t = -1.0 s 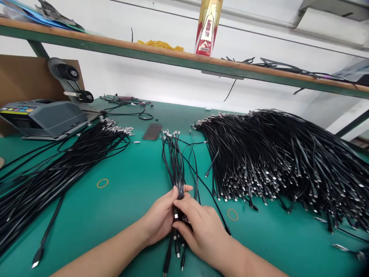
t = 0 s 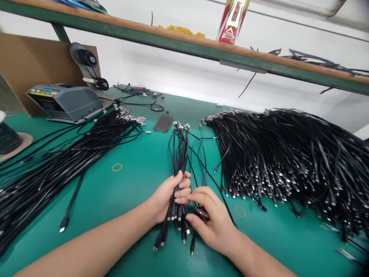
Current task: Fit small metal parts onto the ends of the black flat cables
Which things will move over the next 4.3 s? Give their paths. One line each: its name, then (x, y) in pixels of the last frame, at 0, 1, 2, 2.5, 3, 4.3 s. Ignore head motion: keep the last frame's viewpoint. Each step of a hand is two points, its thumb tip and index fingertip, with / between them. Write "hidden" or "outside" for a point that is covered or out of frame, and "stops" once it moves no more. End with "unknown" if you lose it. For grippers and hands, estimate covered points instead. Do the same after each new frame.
bundle of black flat cables: (180, 173) (178, 168) (158, 155) (169, 155) (168, 164) (181, 168)
metal nail clipper: (202, 213) hidden (226, 258) (226, 258) (226, 258) (247, 219)
left hand: (183, 169)/(189, 175) (181, 164)/(186, 172) (154, 154)/(158, 158) (181, 171)/(177, 178) (172, 166)/(178, 172) (192, 176)/(194, 175)
right hand: (189, 216)/(184, 199) (178, 245)/(177, 244) (148, 199)/(146, 197) (179, 184)/(173, 187) (161, 263)/(152, 258) (245, 214)/(237, 209)

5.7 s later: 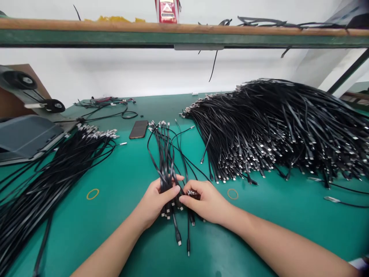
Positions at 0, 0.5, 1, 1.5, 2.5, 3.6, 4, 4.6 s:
left hand: (180, 187)/(181, 180) (183, 189)/(183, 190) (178, 184)/(179, 183) stops
right hand: (180, 200)/(185, 201) (180, 204)/(185, 208) (185, 206)/(186, 204) (184, 205)/(186, 204) (186, 199)/(185, 200) stops

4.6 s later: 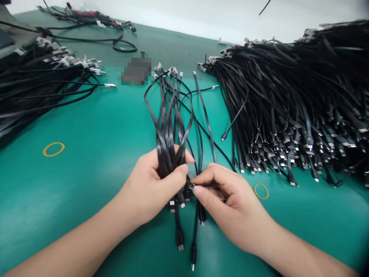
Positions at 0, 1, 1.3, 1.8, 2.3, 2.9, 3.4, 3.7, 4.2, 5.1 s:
bundle of black flat cables: (170, 146) (170, 146) (170, 146) (173, 145) (173, 143) (171, 142) (170, 142) (169, 141) (163, 143) (179, 149)
metal nail clipper: (205, 187) (204, 186) (205, 185) (226, 167) (221, 205) (228, 184) (221, 189) (217, 191) (246, 188) (220, 188)
left hand: (190, 167)/(189, 163) (189, 167)/(191, 162) (188, 167)/(190, 162) (195, 167)/(186, 171) (196, 165)/(184, 165) (194, 163)/(190, 164) (198, 172)/(184, 160) (196, 169)/(183, 161) (178, 149)/(179, 159) (200, 186)/(200, 175)
right hand: (195, 187)/(194, 192) (196, 189)/(194, 191) (197, 186)/(194, 187) (228, 168)/(217, 161) (217, 209)/(197, 206) (218, 177)/(208, 175) (204, 186)/(200, 180) (196, 199)/(199, 178) (224, 182)/(232, 169) (202, 189)/(193, 169)

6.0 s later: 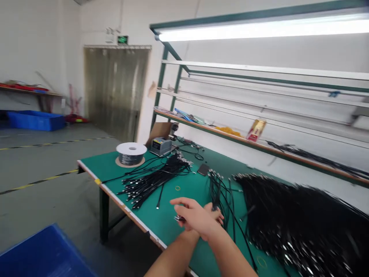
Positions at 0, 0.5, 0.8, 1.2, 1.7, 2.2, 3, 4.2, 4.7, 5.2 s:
bundle of black flat cables: (218, 204) (216, 203) (218, 210) (218, 223) (218, 220) (214, 217) (222, 208) (219, 212) (216, 205) (214, 203)
metal nail clipper: (180, 219) (227, 239) (229, 233) (231, 225) (234, 218) (238, 216) (238, 221) (233, 218) hidden hidden
right hand: (175, 208)/(171, 205) (229, 230)/(221, 232) (225, 213)/(224, 218) (225, 216)/(224, 220) (231, 217)/(231, 221) (234, 215)/(235, 217) (230, 215)/(230, 215) (228, 215)/(226, 217) unknown

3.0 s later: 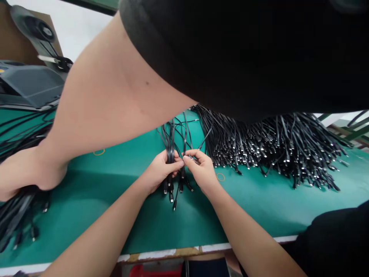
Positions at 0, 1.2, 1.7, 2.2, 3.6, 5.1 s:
bundle of black flat cables: (170, 154) (168, 161) (160, 154) (159, 152) (161, 150) (166, 152)
left hand: (185, 161)/(178, 159) (182, 168)/(176, 162) (179, 167)/(170, 162) (176, 163)/(168, 161) (178, 162)/(170, 160) (180, 160)/(175, 155)

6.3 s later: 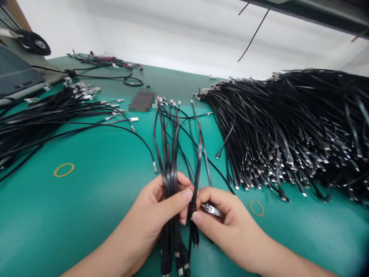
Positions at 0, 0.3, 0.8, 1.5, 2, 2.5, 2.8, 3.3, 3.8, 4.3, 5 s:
bundle of black flat cables: (171, 177) (171, 176) (170, 171) (170, 171) (165, 179) (171, 177) (177, 181) stops
metal nail clipper: (212, 210) (211, 211) (244, 218) (212, 231) (213, 228) (215, 224) (217, 211) (217, 201) (212, 200) (209, 202) (209, 202)
left hand: (193, 191)/(188, 188) (195, 189)/(192, 188) (182, 183)/(188, 185) (190, 188)/(188, 189) (187, 186)/(185, 186) (194, 192)/(186, 196) (202, 204)/(195, 201) (198, 201)/(197, 206) (199, 205)/(191, 207) stops
right hand: (190, 215)/(194, 220) (191, 214)/(189, 221) (216, 212)/(226, 232) (188, 244)/(192, 239) (193, 239)/(187, 234) (191, 230)/(201, 235) (197, 214)/(208, 227) (214, 201)/(206, 204) (207, 203)/(209, 197) (204, 204)/(205, 199) (203, 205)/(206, 199)

